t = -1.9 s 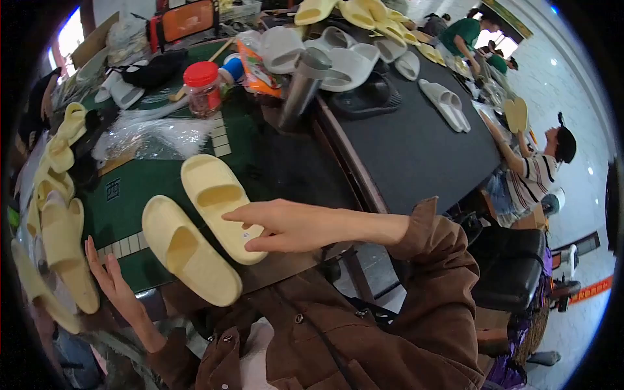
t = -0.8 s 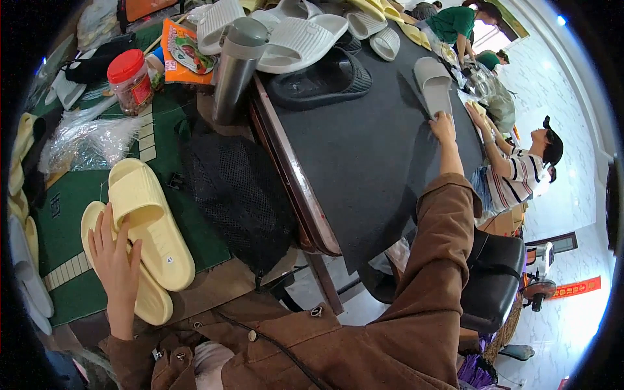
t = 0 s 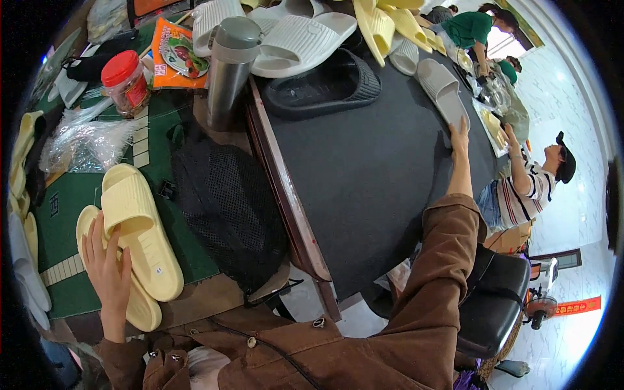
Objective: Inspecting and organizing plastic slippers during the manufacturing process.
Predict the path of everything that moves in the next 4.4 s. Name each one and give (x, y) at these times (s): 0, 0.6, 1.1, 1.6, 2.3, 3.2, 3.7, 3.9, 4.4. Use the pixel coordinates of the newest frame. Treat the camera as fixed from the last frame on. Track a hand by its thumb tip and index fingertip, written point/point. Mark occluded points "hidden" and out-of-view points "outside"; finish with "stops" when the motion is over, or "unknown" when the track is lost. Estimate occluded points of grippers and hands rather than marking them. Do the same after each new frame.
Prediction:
pair of yellow slippers: (134, 248) (134, 248) (134, 248) (130, 249) (114, 240) hidden hidden hidden hidden
pair of light grey slippers: (444, 95) (452, 130) (393, 198) (378, 188) (327, 255) (106, 354) (126, 267) (138, 266) (119, 259)
pair of yellow slippers: (492, 128) (492, 128) (492, 128) (492, 128) (492, 128) (492, 128) (492, 128) (492, 128) (479, 143)
left hand: (118, 250)/(113, 232) (124, 248)/(116, 225) (133, 257)/(123, 232) (151, 297)/(132, 265) (128, 232)/(113, 212) (80, 284)/(69, 255) (121, 296)/(102, 266) (134, 293)/(114, 264) (177, 263)/(159, 228)
right hand: (449, 123)/(462, 116) (501, 173)/(496, 172) (450, 227)/(452, 216) (409, 169)/(416, 151) (385, 202)/(391, 196) (188, 262)/(182, 232) (251, 272)/(227, 234) (432, 171)/(424, 160) (489, 148)/(492, 138)

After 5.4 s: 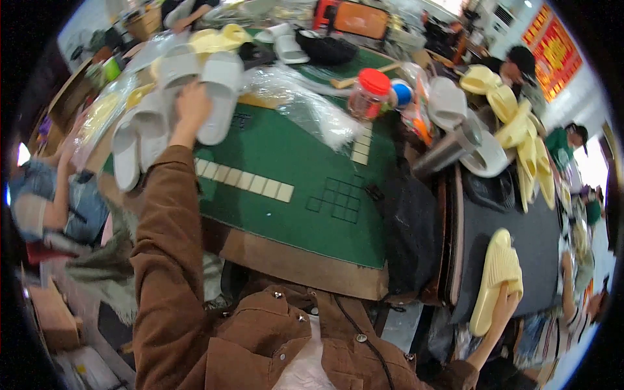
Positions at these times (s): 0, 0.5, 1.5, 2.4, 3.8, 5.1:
pair of light grey slippers: (198, 90) (215, 103) (225, 108) stops
pair of yellow slippers: (497, 280) (489, 286) (490, 281) (492, 281) (460, 260) (304, 223)
left hand: (203, 98)/(200, 89) (214, 125)/(216, 105) (296, 248)/(309, 226) unknown
right hand: (507, 282)/(509, 282) (501, 286)/(501, 298) (500, 276)/(498, 289) (502, 276)/(501, 288) (467, 282)/(477, 267) (326, 226)/(336, 207)

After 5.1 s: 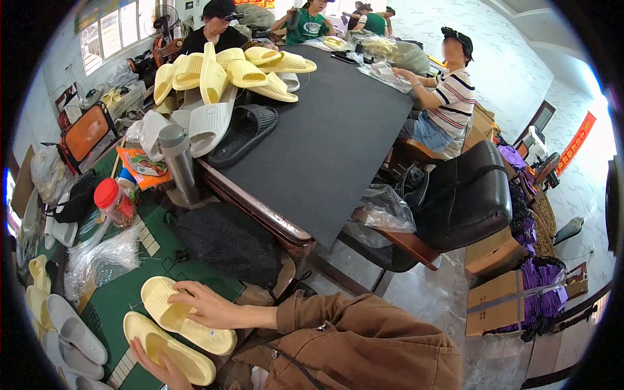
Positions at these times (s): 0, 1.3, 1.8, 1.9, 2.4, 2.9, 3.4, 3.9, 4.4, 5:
pair of yellow slippers: (178, 331) (182, 330) (182, 325) (184, 327) (182, 328) (183, 327) (183, 326) (183, 325) (180, 328) (69, 361)
pair of light grey slippers: hidden (349, 118) (349, 118) (349, 118) (343, 132) (341, 137) (344, 133) (320, 171) (313, 174) (320, 167)
left hand: (155, 352)/(133, 341) (166, 347)/(144, 332) (201, 348)/(179, 325) (199, 342)/(176, 320) (191, 333)/(171, 316) (192, 331)/(173, 315) (191, 331)/(173, 315) (192, 332)/(174, 314) (194, 333)/(173, 321) (73, 366)/(62, 356)
right hand: (190, 314)/(174, 300) (186, 313)/(173, 301) (327, 122)/(314, 116) (361, 112)/(354, 105) (346, 131)/(348, 126) (345, 136)/(359, 112) (345, 127)/(344, 104) (313, 155)/(319, 131) (312, 161)/(308, 135) (326, 157)/(316, 130)

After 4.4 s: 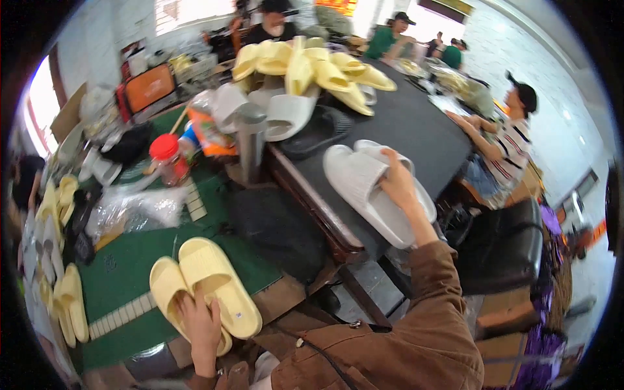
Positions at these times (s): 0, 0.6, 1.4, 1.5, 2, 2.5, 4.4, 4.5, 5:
pair of yellow slippers: (205, 294) (65, 284) (78, 281) stops
pair of light grey slippers: (378, 189) (386, 185) (384, 192) (382, 191) (369, 205) (186, 241) (184, 282) stops
pair of yellow slippers: hidden hidden (325, 69) (325, 69) (325, 69) (325, 69) (325, 69) (324, 74) (338, 69)
left hand: (212, 304)/(196, 286) (67, 290)/(59, 276) (172, 319)/(164, 304) (172, 319)/(164, 304) (172, 316)/(166, 305) (158, 319)/(141, 304) stops
right hand: (380, 177)/(383, 151) (394, 177)/(392, 149) (385, 176)/(392, 151) (385, 176)/(390, 152) (376, 192)/(382, 163) (168, 231)/(150, 188) (339, 104)/(334, 99) (334, 88)/(333, 81) (358, 60)/(354, 65)

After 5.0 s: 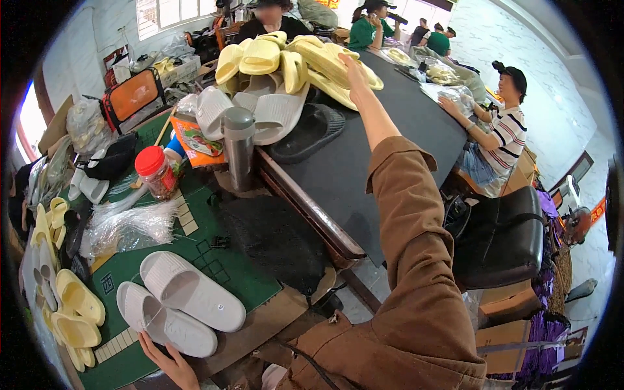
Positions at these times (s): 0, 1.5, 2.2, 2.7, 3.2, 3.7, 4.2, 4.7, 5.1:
pair of yellow slippers: (320, 64) (397, 192) (372, 207) (366, 211) (365, 211) (368, 215) (368, 215) (368, 215) (358, 214)
left hand: (163, 346)/(142, 333) (166, 342)/(140, 329) (191, 334)/(170, 319) (185, 302)/(170, 285) (184, 302)/(170, 290) (185, 304)/(171, 291) stops
right hand: (340, 54)/(337, 59) (391, 222)/(408, 184) (379, 235)/(382, 198) (372, 237)/(372, 207) (372, 238)/(372, 205) (454, 206)/(480, 178) (481, 216)/(498, 194) (342, 232)/(336, 193) (349, 189)/(332, 172)

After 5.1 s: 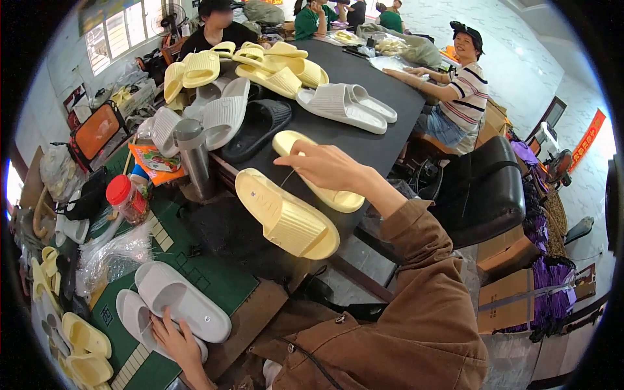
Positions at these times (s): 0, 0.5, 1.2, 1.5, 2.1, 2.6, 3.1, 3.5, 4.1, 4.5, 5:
pair of light grey slippers: (174, 313) (171, 314) (167, 315) (167, 317) (149, 339) (112, 365) (106, 358) (116, 346) (66, 325) stops
pair of yellow slippers: (300, 194) (299, 206) (315, 175) (321, 184) (324, 181) (317, 185) (318, 185) (318, 183) (323, 187) (241, 259) (153, 307)
right hand: (299, 173)/(278, 161) (280, 232)/(280, 205) (328, 161)/(327, 157) (346, 170)/(328, 156) (344, 173)/(336, 164) (334, 177)/(327, 162) (336, 176)/(328, 162) (336, 174)/(330, 163) (338, 179)/(332, 167) (258, 242)/(249, 229) (202, 282)/(182, 262)

